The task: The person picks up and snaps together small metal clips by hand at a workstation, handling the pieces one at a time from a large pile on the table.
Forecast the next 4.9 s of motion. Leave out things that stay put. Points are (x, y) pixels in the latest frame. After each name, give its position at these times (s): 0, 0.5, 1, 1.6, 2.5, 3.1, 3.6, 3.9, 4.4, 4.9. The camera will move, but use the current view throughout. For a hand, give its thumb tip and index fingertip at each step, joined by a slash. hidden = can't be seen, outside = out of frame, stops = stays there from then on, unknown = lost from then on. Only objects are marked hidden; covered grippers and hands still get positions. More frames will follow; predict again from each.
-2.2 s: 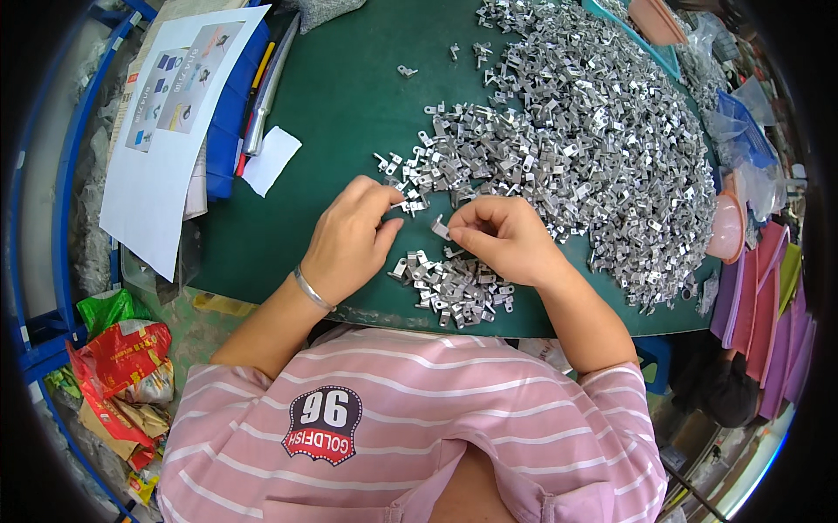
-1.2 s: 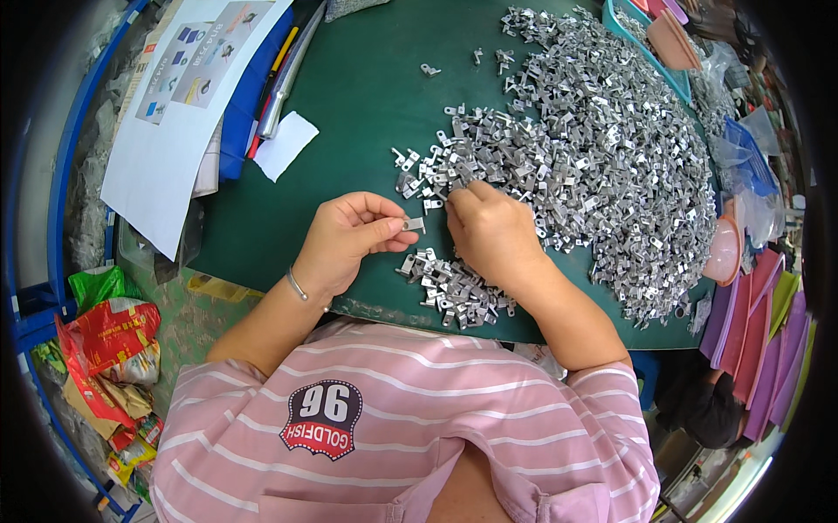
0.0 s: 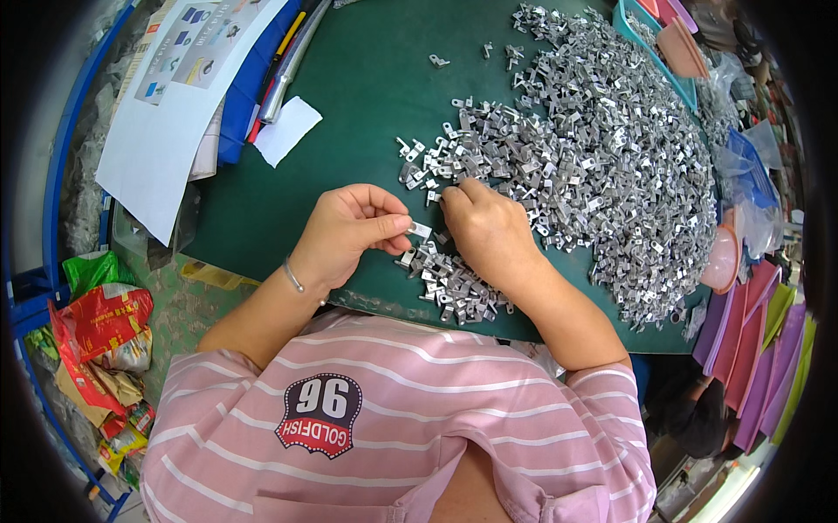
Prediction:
small metal clip: (419, 230) (408, 248) (402, 243) (402, 243) hidden hidden hidden hidden hidden hidden
small metal clip: hidden hidden (428, 216) (448, 237) hidden hidden hidden hidden hidden hidden
small metal clip: hidden hidden hidden hidden (424, 199) (424, 229) hidden hidden hidden hidden
small metal clip: hidden hidden hidden hidden (457, 213) (442, 235) hidden hidden hidden hidden
small metal clip: hidden hidden hidden hidden hidden (407, 177) (416, 180) (424, 180) (438, 219) hidden
left hand: (404, 217)/(402, 213) (396, 240)/(403, 236) (392, 232)/(401, 227) (392, 230)/(399, 225) (416, 201)/(421, 194) (414, 224)/(419, 222) (403, 185)/(398, 173) (418, 188)/(414, 181) (417, 215)/(427, 206) (408, 189)/(413, 168)
right hand: (458, 216)/(460, 213) (460, 211)/(464, 205) (442, 223)/(443, 224) (462, 248)/(458, 242) (470, 215)/(462, 209) (462, 242)/(455, 235) (508, 205)/(510, 198) (455, 222)/(457, 214) (478, 241)/(477, 233) (480, 199)/(490, 194)

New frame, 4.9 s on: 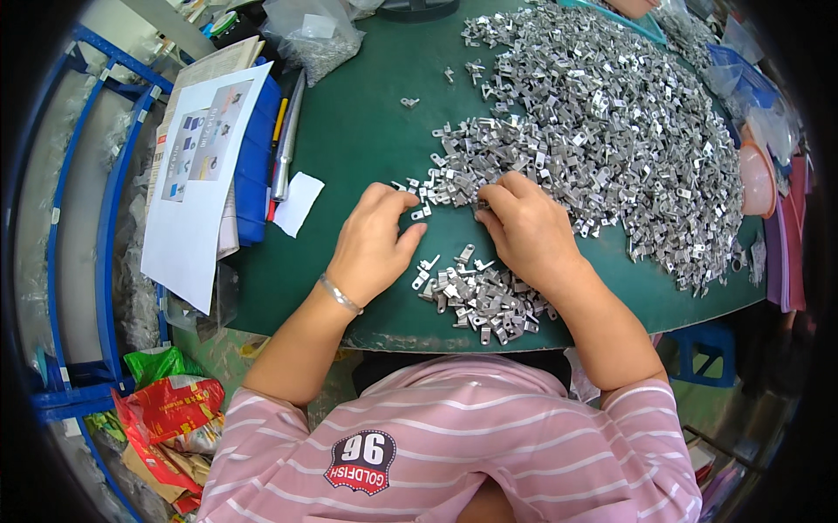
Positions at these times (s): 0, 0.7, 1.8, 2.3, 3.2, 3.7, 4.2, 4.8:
small metal clip: (420, 213) (438, 208) (455, 230) (454, 259) hidden hidden hidden hidden
small metal clip: hidden (480, 210) (475, 225) (471, 252) hidden hidden hidden hidden
small metal clip: hidden hidden hidden hidden (440, 200) (457, 224) (458, 232) (465, 239)
small metal clip: hidden hidden hidden hidden (477, 193) (484, 217) (499, 225) (478, 243)
left hand: (419, 227)/(417, 206) (431, 218)/(436, 207) (432, 222)/(445, 214) (441, 270)/(445, 261) (426, 198)/(431, 194) (439, 221)/(447, 206) (439, 229)/(450, 217) (458, 251)/(473, 224)
right hand: (488, 214)/(495, 206) (500, 214)/(497, 212) (483, 232)/(488, 233) (483, 260)/(486, 254) (490, 195)/(480, 186) (502, 211)/(483, 201) (520, 218)/(500, 205) (491, 233)/(471, 227)

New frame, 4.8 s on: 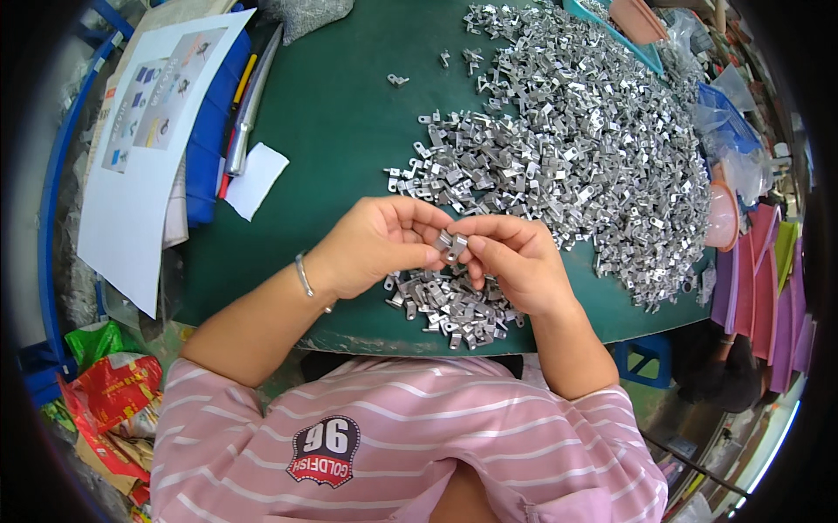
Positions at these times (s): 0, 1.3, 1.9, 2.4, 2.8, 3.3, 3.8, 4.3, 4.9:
small metal clip: (444, 241) (435, 218) hidden hidden hidden hidden hidden hidden hidden
small metal clip: hidden hidden hidden (543, 245) (514, 245) (481, 286) (475, 239) (475, 249) hidden
small metal clip: hidden hidden hidden hidden hidden hidden hidden (507, 248) (500, 269)
left hand: (436, 253)/(452, 225) (432, 235)/(427, 209) (427, 229)/(425, 215) (420, 234)/(423, 228) (456, 242)/(460, 235) (470, 287)/(477, 269) (465, 225)/(463, 230) (465, 235)/(465, 235) (459, 280)/(454, 277)
right hand: (472, 238)/(451, 229) (461, 247)/(462, 228) (657, 62)/(646, 53) (549, 236)/(552, 231) (523, 256)/(522, 255) (498, 290)/(499, 282) (530, 235)/(533, 229) (523, 248)/(514, 243) (517, 257)/(508, 255)

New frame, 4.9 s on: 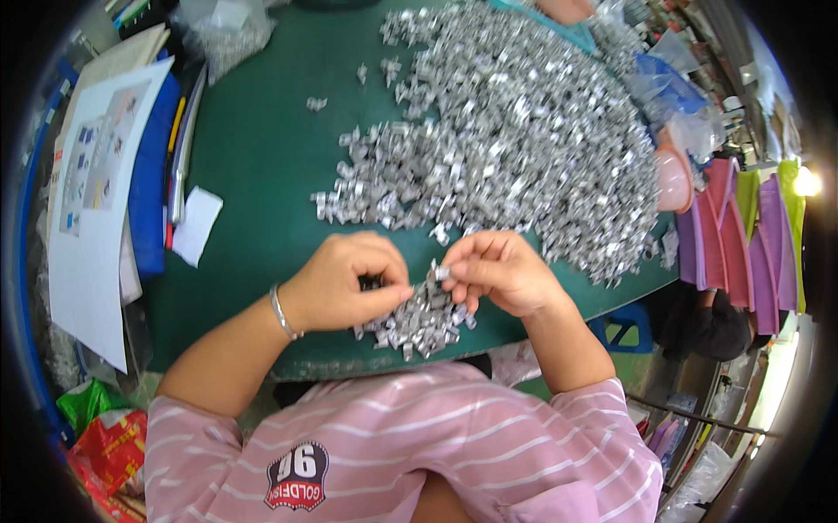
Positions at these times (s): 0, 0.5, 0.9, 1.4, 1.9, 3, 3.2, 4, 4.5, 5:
small metal clip: (441, 273) (519, 109) hidden hidden hidden hidden hidden hidden hidden hidden
small metal clip: hidden hidden (444, 230) (444, 259) (402, 237) (414, 273) (414, 298) hidden hidden hidden
small metal clip: hidden hidden hidden hidden (443, 213) (433, 266) (433, 283) hidden hidden hidden
small metal clip: hidden hidden hidden hidden hidden hidden hidden (422, 261) (404, 240) (408, 253)
small metal clip: hidden hidden hidden hidden hidden hidden hidden hidden (429, 206) (420, 252)
left hand: (401, 292)/(396, 289) (393, 266)/(386, 269) (390, 253)/(384, 256) (400, 267)/(407, 244) (397, 253)/(403, 229) (404, 284)/(408, 268) (401, 299)/(396, 293) (409, 277)/(414, 243) (402, 258)/(401, 228) (407, 264)/(410, 232)
right hand: (456, 259)/(447, 259) (527, 119)/(518, 108) (451, 245)/(460, 243) (452, 271)/(449, 267) (454, 223)/(452, 209) (448, 272)/(442, 264) (446, 282)/(444, 274) (437, 251)/(427, 250) (439, 211)/(441, 204) (428, 241)/(432, 237)

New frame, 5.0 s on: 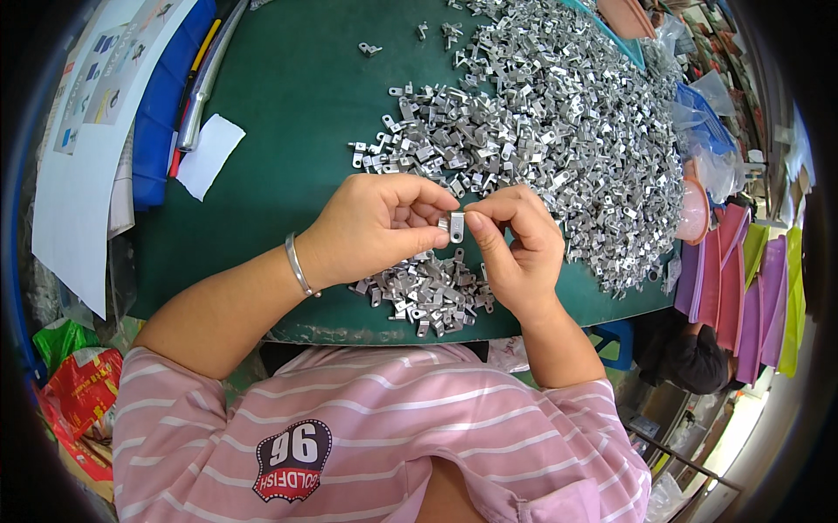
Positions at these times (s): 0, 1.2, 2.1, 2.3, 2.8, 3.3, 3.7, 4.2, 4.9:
small metal clip: (443, 225) (404, 196) (418, 212) (416, 213) (418, 194) (414, 182) (399, 172) (399, 203) (401, 207)
small metal clip: (457, 226) (429, 191) (443, 216) (441, 217) (450, 209) (546, 73) hidden hidden hidden
small metal clip: hidden hidden hidden hidden hidden hidden (432, 197) (422, 210) (432, 205)
left hand: (441, 236)/(448, 204) (418, 209)/(428, 180) (434, 225)/(437, 198) (433, 226)/(437, 202) (417, 201)/(418, 186) (408, 169)/(412, 158) (390, 169)/(399, 154) (412, 213)/(414, 187) (413, 217)/(415, 195)
right hand: (467, 216)/(473, 213) (443, 219)/(451, 210) (454, 234)/(457, 201) (452, 235)/(449, 201) (465, 201)/(458, 179) (558, 81)/(548, 73) (459, 206)/(456, 193) (436, 217)/(441, 196) (444, 216)/(465, 201)

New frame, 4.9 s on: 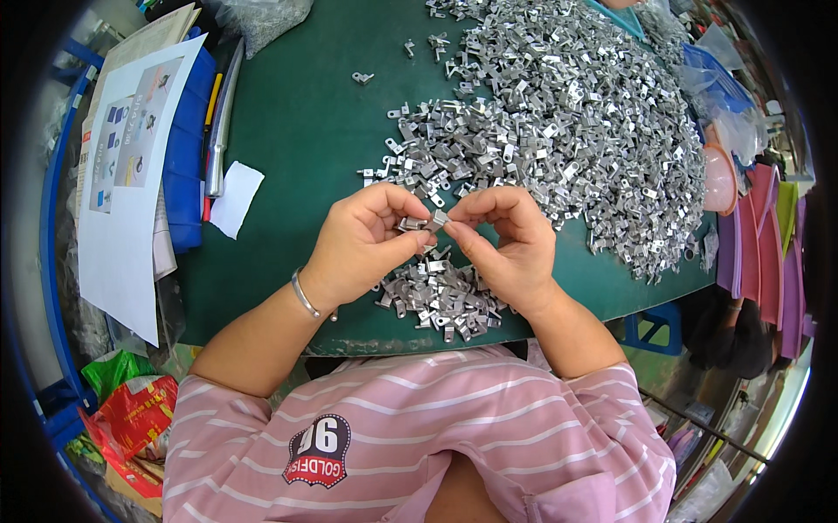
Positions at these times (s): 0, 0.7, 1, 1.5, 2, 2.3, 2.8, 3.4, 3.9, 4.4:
small metal clip: (411, 224) (406, 213) (394, 194) (400, 197) (399, 197) (402, 205) (406, 197) (427, 228) (448, 259) (458, 265)
small metal clip: hidden hidden (456, 190) (453, 210) (466, 226) (472, 235) hidden hidden hidden hidden
small metal clip: hidden hidden hidden hidden hidden hidden hidden (447, 231) (498, 251) (478, 294)
left hand: (424, 232)/(422, 210) (420, 219)/(416, 198) (409, 197)/(404, 181) (413, 202)/(409, 183) (413, 203)/(408, 184) (415, 210)/(410, 191) (405, 207)/(409, 185) (436, 245)/(433, 212) (447, 263)/(453, 220) (459, 272)/(457, 228)
right hand: (452, 226)/(469, 210) (467, 212)/(485, 221) (462, 202)/(475, 203) (465, 218)/(469, 211) (478, 238)/(488, 227) (484, 249)/(491, 237) (607, 23)/(601, 14) (464, 232)/(454, 222) (510, 250)/(505, 243) (490, 301)/(493, 289)

